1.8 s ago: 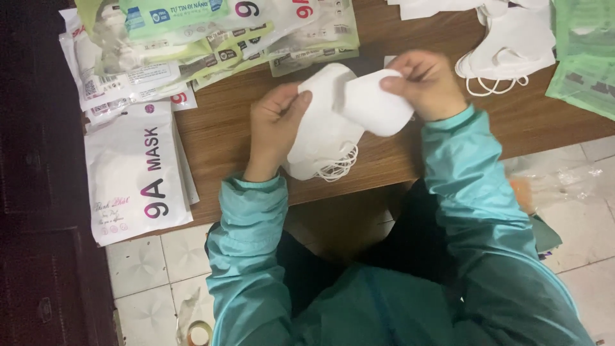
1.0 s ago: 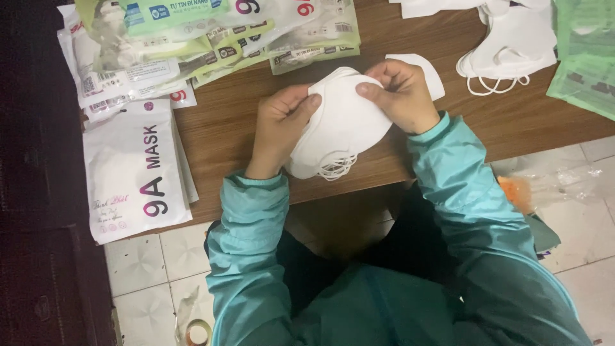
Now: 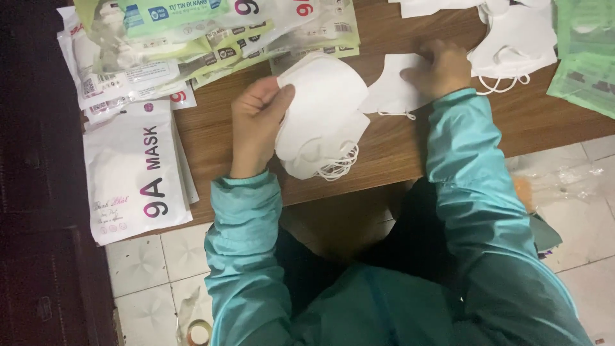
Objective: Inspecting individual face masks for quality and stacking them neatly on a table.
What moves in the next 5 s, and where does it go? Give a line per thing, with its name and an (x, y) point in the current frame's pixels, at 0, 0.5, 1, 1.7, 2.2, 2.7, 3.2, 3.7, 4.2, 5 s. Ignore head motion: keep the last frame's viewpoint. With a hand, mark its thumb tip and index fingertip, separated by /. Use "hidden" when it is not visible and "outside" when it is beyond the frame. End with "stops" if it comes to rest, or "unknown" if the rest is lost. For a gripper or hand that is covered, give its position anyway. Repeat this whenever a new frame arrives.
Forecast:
small stack of white face masks: (319, 104) (331, 116) (324, 112) (334, 123) (316, 111) (272, 88) (288, 99) (329, 119) stops
stack of white face masks: (324, 152) (324, 152) (324, 152) (324, 152) (324, 152) (324, 136) (365, 107) (410, 49) (406, 40) (406, 40)
white face mask: (321, 104) (333, 116) (326, 113) hidden hidden hidden hidden hidden hidden hidden
white face mask: (398, 86) (412, 75) (459, 34) (363, 132) (328, 111) (276, 87) (292, 93) (329, 94) (323, 86) (322, 91)
left hand: (290, 90)/(288, 82) (300, 96)/(298, 86) (302, 95)/(303, 84) (326, 105)/(328, 97) (286, 94)/(286, 84) (225, 75)/(224, 68) (251, 78)/(250, 73) (303, 99)/(304, 94) stops
right hand: (404, 73)/(420, 50) (409, 65)/(417, 52) (437, 32)/(445, 27) (349, 104)/(354, 99) (363, 72)/(359, 73) (302, 170)/(296, 153) (339, 142)/(333, 127) (380, 90)/(375, 74) (404, 61)/(421, 23) (403, 62)/(429, 41)

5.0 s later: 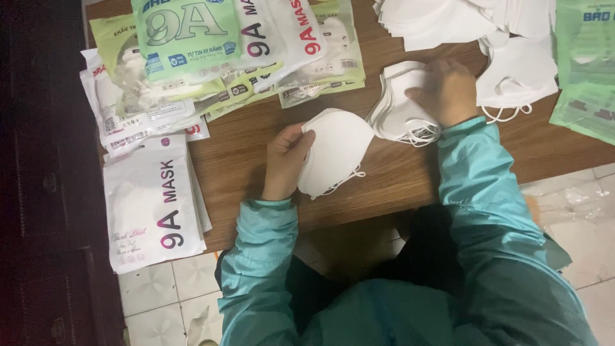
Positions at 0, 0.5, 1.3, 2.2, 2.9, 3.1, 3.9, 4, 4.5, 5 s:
small stack of white face masks: (334, 150) (334, 150) (327, 148) (339, 158) (348, 158) (350, 163) (335, 148) stops
white face mask: (411, 99) (411, 98) (368, 150) (349, 164) (350, 160) (350, 165) (337, 148) stops
left hand: (313, 133)/(313, 126) (313, 133)/(315, 125) (316, 134)/(319, 128) (333, 142)/(335, 139) (336, 150)/(328, 119) (338, 153)/(346, 143) (318, 140)/(322, 126) stops
right hand: (408, 91)/(432, 72) (416, 77)/(425, 66) (371, 118)/(374, 114) (353, 136)/(356, 133) (352, 138)/(356, 126) (350, 139)/(351, 128) (414, 79)/(431, 44) (413, 81)/(441, 36) (410, 83)/(434, 53) (436, 76)/(438, 59)

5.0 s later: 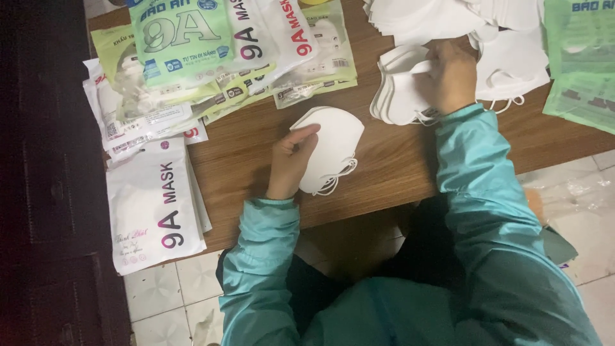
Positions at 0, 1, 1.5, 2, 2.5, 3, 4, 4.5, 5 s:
white face mask: (413, 83) (341, 153) (338, 152) (339, 150) (329, 148) (313, 149) hidden hidden hidden
white face mask: hidden (415, 81) (415, 81) (415, 81) (411, 85) (376, 133) (340, 150) stops
left hand: (315, 136)/(318, 127) (321, 134)/(328, 139) (320, 135)/(324, 137) (319, 135)/(321, 148) (316, 130)/(321, 132) (311, 131)/(315, 142) (317, 134)/(322, 137) (317, 132)/(324, 140) (317, 132)/(317, 149)
right hand: (430, 73)/(431, 56) (351, 122)/(354, 115) (411, 85)/(430, 44) (412, 86)/(433, 45) (430, 65)/(430, 63) (389, 99)/(390, 99) (410, 81)/(427, 49) (411, 82)/(436, 54) (412, 80)/(427, 42)

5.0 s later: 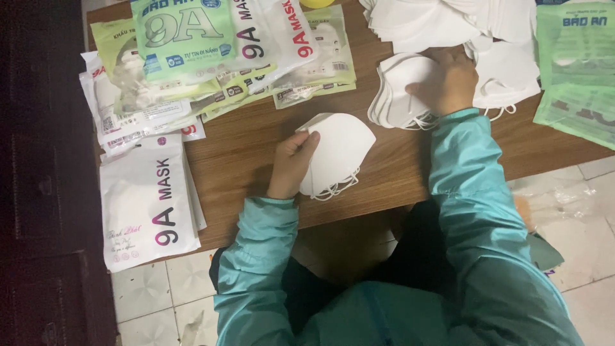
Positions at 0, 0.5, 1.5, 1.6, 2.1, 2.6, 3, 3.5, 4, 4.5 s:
small stack of white face masks: (336, 152) (327, 149) (336, 152) (336, 151) (337, 151) (336, 152) (332, 150) (320, 153) (331, 151) (334, 150)
white face mask: (409, 86) (404, 89) (339, 152) (339, 151) (340, 151) (339, 152) (334, 150) hidden hidden hidden
white face mask: hidden hidden (413, 84) (413, 84) (413, 84) (409, 89) (413, 80) (362, 135) (338, 152) (335, 152)
left hand: (317, 134)/(316, 151) (309, 132)/(314, 139) (313, 131)/(319, 134) (312, 132)/(318, 134) (316, 134)/(315, 149) (316, 134)/(320, 143) (313, 132)/(318, 137) stops
right hand: (410, 86)/(426, 50) (426, 67)/(434, 65) (362, 107)/(363, 104) (390, 84)/(393, 80) (406, 93)/(429, 50) (412, 86)/(427, 52) (441, 55)/(447, 55) (374, 105)/(379, 102) (349, 122)/(351, 121) (400, 82)/(397, 80)

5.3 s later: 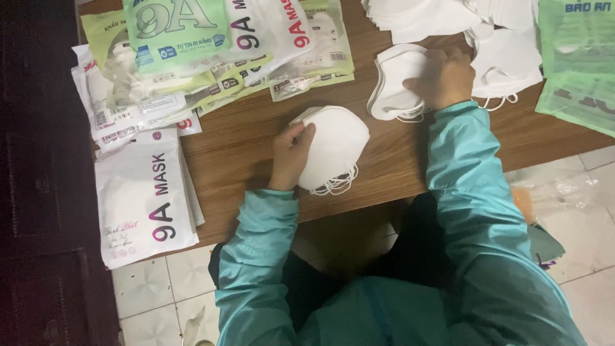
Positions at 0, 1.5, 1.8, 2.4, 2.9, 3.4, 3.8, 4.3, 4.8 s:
white face mask: (406, 81) (343, 149) (341, 151) (342, 147) (337, 145) hidden hidden hidden hidden
white face mask: hidden (415, 82) (415, 82) (406, 83) (407, 63) (344, 142) (341, 150) stops
left hand: (313, 127)/(312, 125) (317, 126)/(323, 126) (318, 130)/(324, 128) (315, 128)/(319, 127) (310, 127)/(313, 123) (318, 126)/(323, 124) (320, 129)/(325, 129) (318, 131)/(321, 122) (317, 132)/(320, 123)
right hand: (406, 84)/(428, 52) (351, 117)/(353, 117) (347, 121)/(346, 120) (408, 86)/(433, 47) (427, 55)/(434, 46) (352, 120)/(356, 116) (345, 130)/(350, 126) (411, 74)/(412, 65) (404, 88)/(430, 52)

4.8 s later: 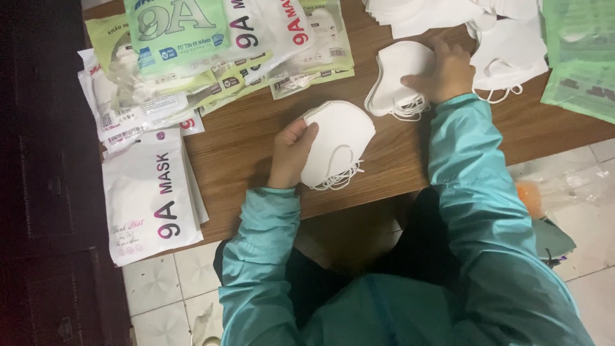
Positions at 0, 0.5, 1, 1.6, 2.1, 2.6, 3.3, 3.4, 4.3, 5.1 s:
white face mask: (405, 76) (405, 74) (388, 83) (337, 140) (335, 145) (338, 143) (338, 144) (337, 145) hidden hidden
white face mask: hidden hidden hidden (408, 74) (408, 74) (408, 74) (404, 72) (406, 63) (334, 143) (336, 145)
right hand: (404, 80)/(429, 42) (413, 75)/(433, 39) (418, 55)/(423, 51) (351, 111)/(354, 109) (372, 89)/(371, 87) (404, 79)/(427, 40) (431, 48)/(440, 37) (440, 41)/(444, 40) (348, 116)/(352, 115) (417, 69)/(421, 33)

